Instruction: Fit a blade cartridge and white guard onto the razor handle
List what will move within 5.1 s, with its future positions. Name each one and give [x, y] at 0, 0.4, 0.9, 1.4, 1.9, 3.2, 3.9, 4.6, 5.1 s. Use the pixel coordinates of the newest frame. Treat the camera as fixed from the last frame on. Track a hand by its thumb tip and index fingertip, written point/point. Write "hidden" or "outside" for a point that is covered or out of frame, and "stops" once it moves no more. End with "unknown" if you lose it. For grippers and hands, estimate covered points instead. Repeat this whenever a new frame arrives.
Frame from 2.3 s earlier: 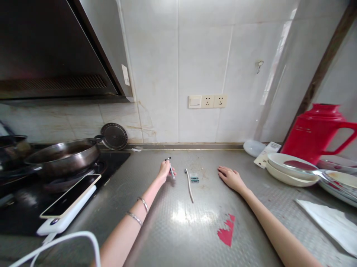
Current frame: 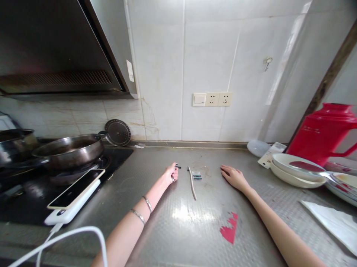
black and silver razor handle: [173, 173] [174, 166] [178, 158] [182, 164] [184, 169] stops
white toothbrush: [192, 183] [192, 183] [192, 183] [194, 177] [202, 159] [196, 164] [195, 165] [196, 164] [201, 162]
left hand: [175, 164]/[176, 169] [173, 158]/[178, 164] [180, 158]/[182, 160] [187, 162]/[185, 161] [189, 171]/[185, 169] stops
right hand: [223, 172]/[219, 168] [223, 172]/[220, 168] [193, 177]/[201, 187] [195, 176]/[196, 182] [205, 161]/[201, 160] [201, 164]/[197, 161] stops

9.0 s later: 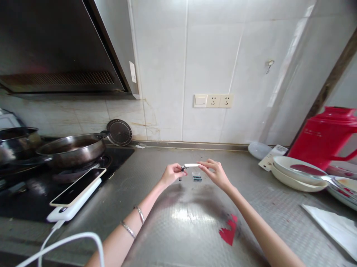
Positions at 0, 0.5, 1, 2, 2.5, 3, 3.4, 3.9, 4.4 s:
white toothbrush: [199, 165] [198, 167] [200, 166] [197, 164] [193, 179] [195, 177] [195, 178] [195, 176] [192, 179]
left hand: [187, 175]/[183, 172] [187, 175]/[184, 173] [188, 175]/[184, 173] [183, 165]/[185, 169] [182, 165]/[183, 168] [186, 167]/[184, 171] [188, 169]/[185, 172] stops
right hand: [201, 166]/[197, 164] [201, 167]/[196, 165] [201, 167]/[196, 165] [196, 166]/[195, 159] [194, 179]/[193, 169] [194, 178]/[194, 168] [194, 180]/[194, 170] [194, 179]/[196, 169] [191, 180]/[193, 171]

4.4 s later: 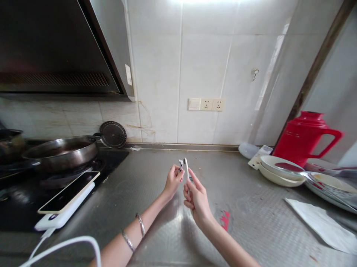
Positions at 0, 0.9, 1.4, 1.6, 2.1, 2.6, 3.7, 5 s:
black and silver razor handle: [181, 168] [180, 169] [182, 169] [183, 170] [184, 170] [183, 169] [181, 177] [178, 176]
white toothbrush: [188, 179] [186, 184] [192, 180] [191, 180] [194, 183] [196, 186] [196, 169] [193, 170]
left hand: [184, 170]/[181, 173] [185, 171]/[182, 173] [186, 171]/[182, 173] [187, 171]/[184, 174] [187, 172]/[185, 175] [186, 171]/[185, 174] [183, 170]/[186, 176] [179, 167]/[179, 182]
right hand: [187, 180]/[189, 171] [187, 183]/[189, 174] [190, 182]/[192, 173] [192, 182]/[192, 173] [195, 184]/[195, 174] [198, 181]/[194, 174] [198, 164]/[201, 177] [197, 164]/[204, 175]

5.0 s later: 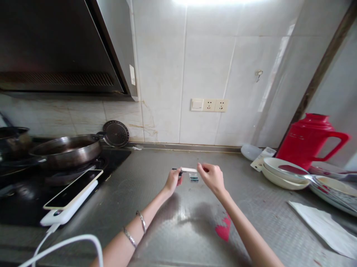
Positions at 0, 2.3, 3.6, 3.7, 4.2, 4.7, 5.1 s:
white toothbrush: [196, 171] [183, 184] [192, 168] [194, 168] [193, 167] [194, 166] [197, 166]
left hand: [182, 167]/[181, 182] [177, 164]/[178, 178] [176, 167]/[179, 174] [176, 167]/[179, 174] [179, 168]/[181, 177] [180, 166]/[182, 177] [177, 164]/[180, 174]
right hand: [199, 165]/[206, 176] [183, 185]/[182, 193] [191, 166]/[196, 175] [193, 165]/[198, 175] [192, 166]/[197, 175] [194, 165]/[198, 174] [197, 165]/[203, 175]

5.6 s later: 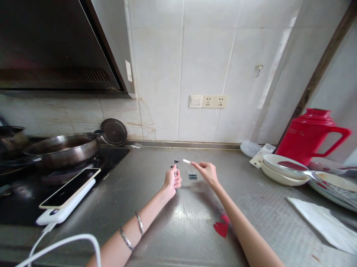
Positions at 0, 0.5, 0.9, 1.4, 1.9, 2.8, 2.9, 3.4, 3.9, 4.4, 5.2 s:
black and silver razor handle: [176, 174] [173, 171] [174, 171] [176, 172] [176, 172] [176, 174] [175, 174] [175, 172] [181, 171] [186, 172] [184, 172]
white toothbrush: [194, 164] [197, 161] [196, 164] [188, 187] stops
blue-green razor blade cartridge: [193, 176] [193, 176] [193, 176] [193, 176] [193, 176] [193, 176] [193, 176] [191, 173] [189, 164] [185, 162] [184, 161]
left hand: [177, 164]/[178, 174] [173, 158]/[176, 170] [174, 159]/[176, 170] [176, 160]/[178, 171] [177, 161]/[179, 172] [177, 165]/[176, 176] [177, 165]/[176, 176] [176, 164]/[177, 175] [184, 170]/[185, 172] [189, 175]/[189, 175] [187, 173]/[187, 173]
right hand: [193, 163]/[199, 172] [197, 161]/[197, 163] [193, 164]/[194, 173] [188, 180]/[190, 182] [187, 179]/[190, 182] [193, 175]/[192, 175] [194, 175]/[192, 176] [195, 174]/[194, 176] [191, 165]/[187, 165] [191, 162]/[186, 162] [190, 162]/[185, 162]

